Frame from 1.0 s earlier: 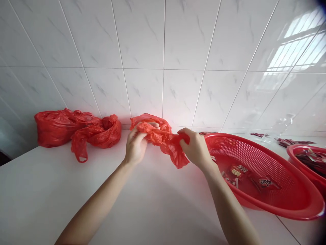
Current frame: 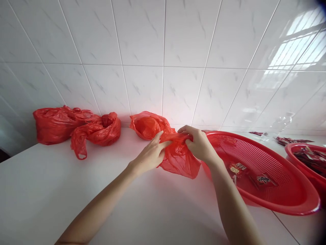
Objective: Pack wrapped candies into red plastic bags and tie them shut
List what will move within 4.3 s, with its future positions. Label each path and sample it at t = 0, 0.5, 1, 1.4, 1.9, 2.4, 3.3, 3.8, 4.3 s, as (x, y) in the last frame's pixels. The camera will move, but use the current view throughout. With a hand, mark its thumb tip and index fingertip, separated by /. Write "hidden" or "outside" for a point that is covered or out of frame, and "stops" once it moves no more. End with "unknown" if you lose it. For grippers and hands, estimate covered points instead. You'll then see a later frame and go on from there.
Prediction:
red plastic bag: (178, 155) (176, 160) (171, 164) (164, 163) (169, 166) (161, 159) (163, 163) (167, 162) (161, 157)
left hand: (166, 150)/(177, 142) (169, 151)/(171, 133) (159, 157)/(167, 143) (151, 166)/(159, 154) (163, 160)/(168, 165) (141, 168)/(145, 166) (149, 167)/(151, 162) (158, 169)/(159, 161) (155, 163)/(150, 162)
right hand: (190, 142)/(178, 135) (190, 143)/(174, 137) (180, 145)/(169, 142) (182, 173)/(178, 169) (183, 172)/(179, 167) (179, 170)/(179, 170) (181, 163)/(177, 163) (181, 162)/(174, 159) (175, 161)/(173, 157)

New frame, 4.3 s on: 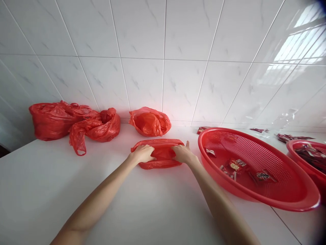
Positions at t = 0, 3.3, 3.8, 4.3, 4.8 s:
red plastic bag: (161, 154) (158, 159) (158, 159) (158, 159) (162, 162)
handful of wrapped candies: (234, 167) (213, 153) (212, 152) (223, 136) (166, 150)
red and white candy packet: (263, 176) hidden hidden (221, 126) (167, 147)
right hand: (175, 157)/(174, 154) (214, 159)/(213, 155) (209, 160)/(211, 157) (218, 134)/(215, 135) (164, 158)/(165, 154)

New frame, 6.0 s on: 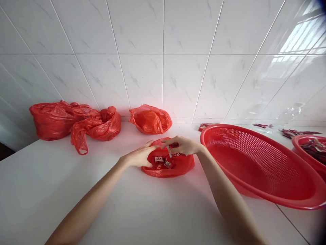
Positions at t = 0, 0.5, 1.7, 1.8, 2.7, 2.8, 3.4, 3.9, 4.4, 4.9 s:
red plastic bag: (168, 162) (174, 166) stops
red and white candy packet: (175, 151) (176, 154) (163, 136) (163, 135) (163, 143) (163, 143) (164, 143) (162, 140) (164, 141) (166, 135)
left hand: (151, 166)/(163, 146) (162, 162)/(166, 144) (158, 135)/(158, 139) (158, 132)/(157, 140) (160, 134)/(165, 143) (160, 134)/(164, 143) (160, 135)/(160, 147) (159, 135)/(160, 144) (159, 134)/(164, 142) (164, 138)/(167, 140)
right hand: (171, 152)/(162, 150) (170, 153)/(159, 148) (171, 146)/(174, 144) (172, 144)/(175, 143) (173, 138)/(176, 146) (173, 138)/(176, 146) (174, 137)/(178, 146) (172, 146)/(170, 148) (173, 145)/(174, 147) (175, 140)/(176, 144)

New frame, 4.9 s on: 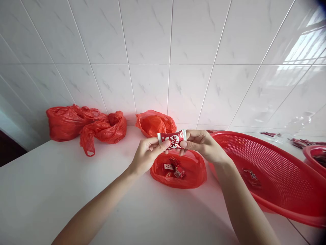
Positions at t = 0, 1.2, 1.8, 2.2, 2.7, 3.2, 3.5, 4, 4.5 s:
red and white candy packet: (172, 140) (175, 141) (176, 141) (175, 143) (176, 144) (176, 146) (167, 167) hidden hidden
left hand: (170, 142)/(173, 144) (161, 153)/(167, 129) (172, 150)/(170, 132) (173, 149)/(176, 138) (176, 149)/(180, 143) (171, 150)/(173, 141) (159, 158)/(160, 157) (151, 170)/(152, 167) (151, 167)/(160, 159)
right hand: (181, 145)/(182, 149) (182, 154)/(177, 134) (182, 154)/(176, 135) (181, 142)/(175, 139) (178, 152)/(176, 148) (177, 150)/(175, 147) (173, 156)/(173, 152) unknown

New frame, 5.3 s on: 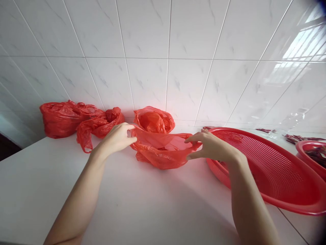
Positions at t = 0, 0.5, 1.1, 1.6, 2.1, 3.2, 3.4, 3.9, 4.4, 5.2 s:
red plastic bag: (164, 150) (163, 149) (184, 165) (202, 163) (198, 162) (176, 142) (182, 141) (185, 146) (187, 150) (184, 149)
left hand: (135, 137)/(139, 131) (133, 121)/(135, 116) (177, 127)/(179, 116) (196, 139)/(196, 120) (193, 126)/(192, 123) (181, 110)/(176, 110) (167, 107)/(164, 97) (164, 116)/(159, 98) (171, 138)/(172, 136) (166, 156)/(167, 137)
right hand: (188, 154)/(185, 144) (203, 129)/(194, 123) (209, 128)/(207, 115) (210, 127)/(205, 116) (201, 133)/(199, 114) (180, 126)/(181, 132) (196, 118)/(194, 124) (203, 121)/(205, 124) (206, 122)/(208, 125) (209, 122)/(211, 125)

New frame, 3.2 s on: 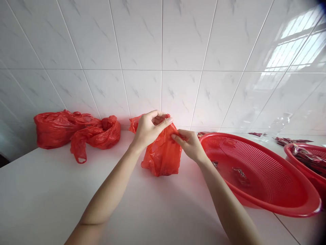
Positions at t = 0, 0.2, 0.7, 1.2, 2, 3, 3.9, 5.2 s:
red plastic bag: (163, 151) (169, 150) (174, 153) (177, 158) (177, 156) (173, 154) (175, 153) (171, 158)
left hand: (172, 119)/(168, 119) (159, 117)/(156, 107) (157, 124)/(152, 108) (165, 146)/(166, 143) (161, 163)/(162, 144) (155, 134)/(157, 134) (160, 114)/(156, 122) (174, 117)/(175, 125)
right hand: (173, 134)/(174, 139) (188, 126)/(186, 132) (195, 128)/(197, 131) (198, 129)/(200, 131) (201, 129)/(202, 131) (200, 131)/(200, 131) (194, 123)/(195, 128) (184, 126)/(183, 131)

